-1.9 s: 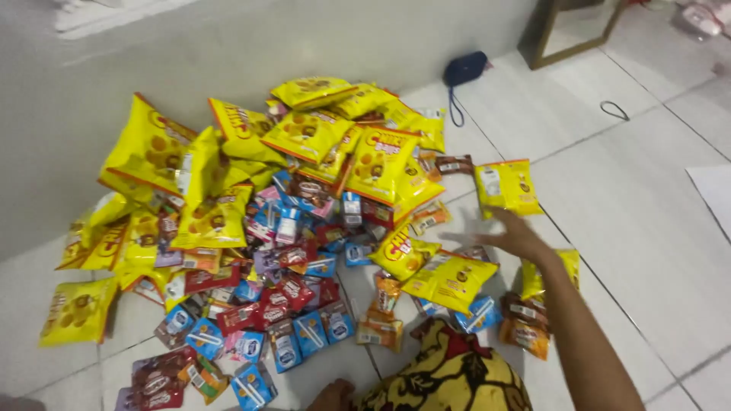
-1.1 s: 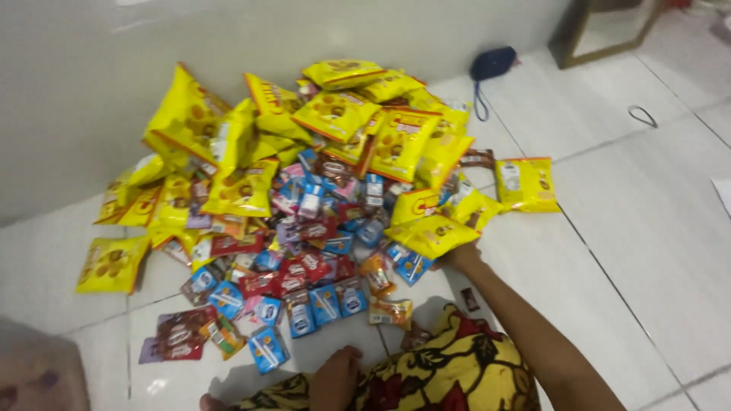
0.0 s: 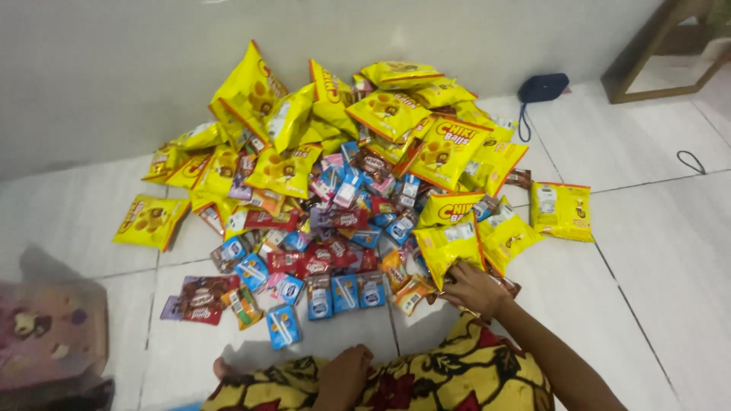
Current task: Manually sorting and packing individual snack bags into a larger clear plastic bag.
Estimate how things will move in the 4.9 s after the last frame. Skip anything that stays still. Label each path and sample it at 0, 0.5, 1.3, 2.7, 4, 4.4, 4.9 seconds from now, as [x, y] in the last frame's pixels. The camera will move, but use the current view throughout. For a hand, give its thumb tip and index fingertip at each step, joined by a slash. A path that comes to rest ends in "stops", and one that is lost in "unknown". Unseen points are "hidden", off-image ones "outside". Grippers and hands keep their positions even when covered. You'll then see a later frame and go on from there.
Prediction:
blue Tayo plastic gift bag: [183, 406] [183, 406] outside [30, 389] [296, 192] [313, 213] [324, 235]
yellow Chiki Balls bag: [449, 250] [448, 244] hidden [450, 266] stops
left hand: [366, 358]/[370, 361] [371, 344]/[373, 339] outside outside [214, 270]/[215, 264] [272, 307]/[267, 302] [298, 312]/[300, 307]
right hand: [442, 296]/[446, 290] [434, 281]/[451, 285] [370, 345]/[356, 327] [353, 329]/[351, 320] [361, 330]/[342, 243] [368, 286]/[371, 272] [362, 306]/[372, 293]

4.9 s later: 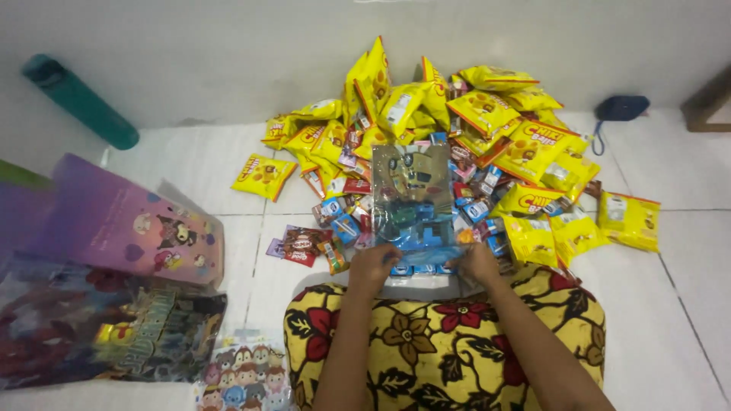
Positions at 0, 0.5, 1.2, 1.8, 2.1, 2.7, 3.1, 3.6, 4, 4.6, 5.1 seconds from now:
pink milk carton: hidden hidden hidden [478, 196] [421, 244] [435, 255] stops
small orange snack packet: hidden hidden hidden [473, 241] [473, 241] [473, 241] [473, 241] [473, 239] [439, 230] [418, 250] [417, 242]
left hand: [400, 258]/[401, 255] [407, 262]/[399, 251] [384, 258]/[401, 252] [388, 260]/[402, 246] [388, 262]/[398, 248] [388, 257]/[400, 240] [392, 257]/[401, 241] [393, 257]/[402, 241] [392, 255]/[401, 239] [394, 255]/[403, 238] [352, 224]/[352, 216]
right hand: [445, 268]/[454, 259] [439, 264]/[443, 261] [486, 234]/[483, 222] [484, 208]/[491, 192] [435, 256]/[434, 231] [441, 265]/[432, 249] [477, 235]/[475, 229] [473, 238]/[474, 232] [456, 226]/[452, 222] [432, 244]/[426, 246] [454, 243]/[435, 234]

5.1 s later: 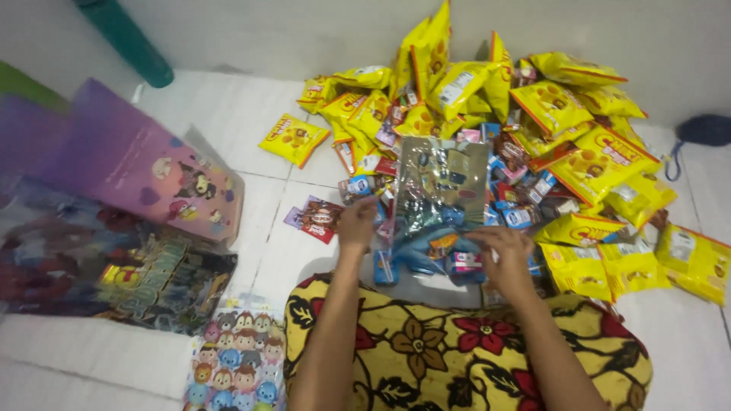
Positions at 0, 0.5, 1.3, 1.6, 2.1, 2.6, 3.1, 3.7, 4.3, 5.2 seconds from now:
small purple snack packet: hidden hidden [355, 197] [430, 234] [422, 234] stops
orange and green wafer packet: hidden hidden hidden hidden hidden hidden hidden [431, 220] [438, 238] [436, 237]
left hand: [376, 209]/[377, 201] [321, 221]/[283, 199] [353, 200]/[349, 195] [435, 241]/[432, 226] [405, 226]/[411, 215] [376, 195]/[374, 189] [390, 197]/[386, 199] [418, 217]/[412, 210] [428, 232]/[422, 225] [400, 242]/[398, 240]
right hand: [485, 252]/[466, 238] [489, 242]/[476, 234] [488, 246]/[476, 233] [487, 250]/[475, 237] [484, 246]/[471, 234] [482, 244]/[471, 233] [482, 237]/[472, 233] [493, 248]/[481, 235] [484, 259]/[479, 247] [483, 262]/[479, 259]

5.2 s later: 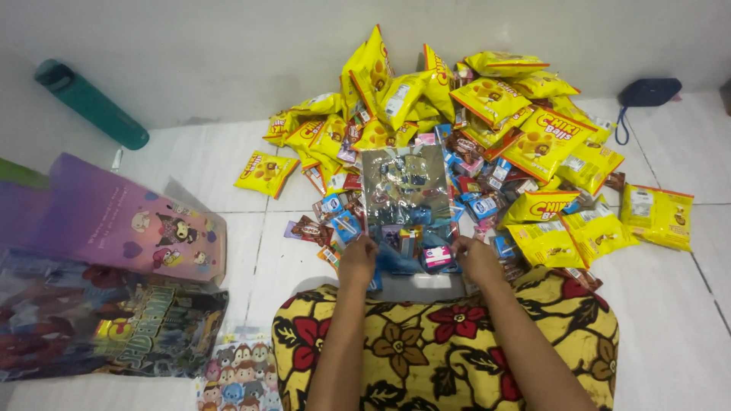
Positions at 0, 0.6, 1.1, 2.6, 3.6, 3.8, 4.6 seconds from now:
blue Tayo plastic gift bag: [408, 208] [404, 203] [417, 217] [417, 209] [398, 155] [390, 143] [413, 164]
pink milk carton: [437, 256] [428, 239] hidden hidden hidden hidden hidden
left hand: [377, 252]/[375, 250] [366, 228]/[365, 232] [357, 198]/[354, 205] [407, 268]/[393, 245] [411, 258]/[379, 229] [405, 242]/[378, 217] [407, 243]/[381, 221]
right hand: [457, 256]/[452, 253] [464, 239]/[462, 234] [486, 206]/[487, 203] [425, 275]/[435, 255] [433, 253]/[442, 209] [449, 236]/[448, 215] [447, 230]/[443, 231]

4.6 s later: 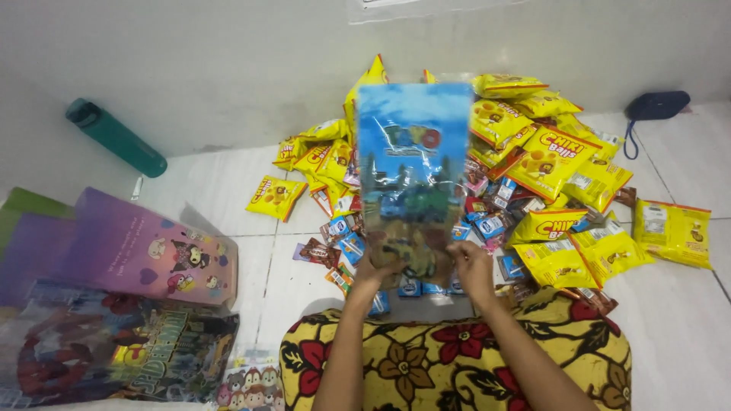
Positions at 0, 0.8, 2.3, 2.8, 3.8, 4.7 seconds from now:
blue Tayo plastic gift bag: [413, 183] [376, 174] [416, 197] [401, 199] [428, 206] [442, 210]
left hand: [408, 262]/[383, 239] [408, 260]/[384, 230] [391, 253]/[382, 241] [402, 273]/[379, 251] [405, 274]/[390, 246] [403, 273]/[389, 254]
right hand: [450, 247]/[446, 248] [437, 249]/[440, 236] [433, 242]/[435, 253] [428, 267]/[426, 262] [444, 274]/[450, 259] [446, 278]/[452, 262]

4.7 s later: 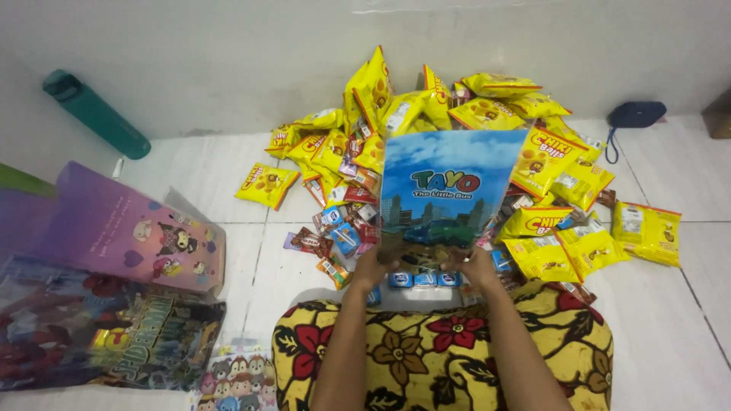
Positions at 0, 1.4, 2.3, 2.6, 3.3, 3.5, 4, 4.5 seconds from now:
blue Tayo plastic gift bag: [440, 205] [408, 218] [431, 222] [435, 223] [419, 232] [418, 234] [423, 234] [428, 223]
small pink candy packet: hidden hidden [537, 166] [442, 161] [396, 183] [395, 185] [410, 181] hidden
left hand: [399, 266]/[385, 247] [370, 236]/[361, 230] [391, 235]/[383, 223] [393, 238]/[390, 230] [393, 235]/[389, 223] [393, 234]/[390, 223] [393, 236]/[389, 222] [389, 234]/[384, 219]
right hand: [441, 272]/[447, 257] [462, 239]/[475, 241] [543, 168]/[553, 155] [451, 162]/[442, 151] [412, 176]/[400, 169] [411, 177]/[399, 171] [431, 161]/[408, 167] [469, 149]/[464, 139]

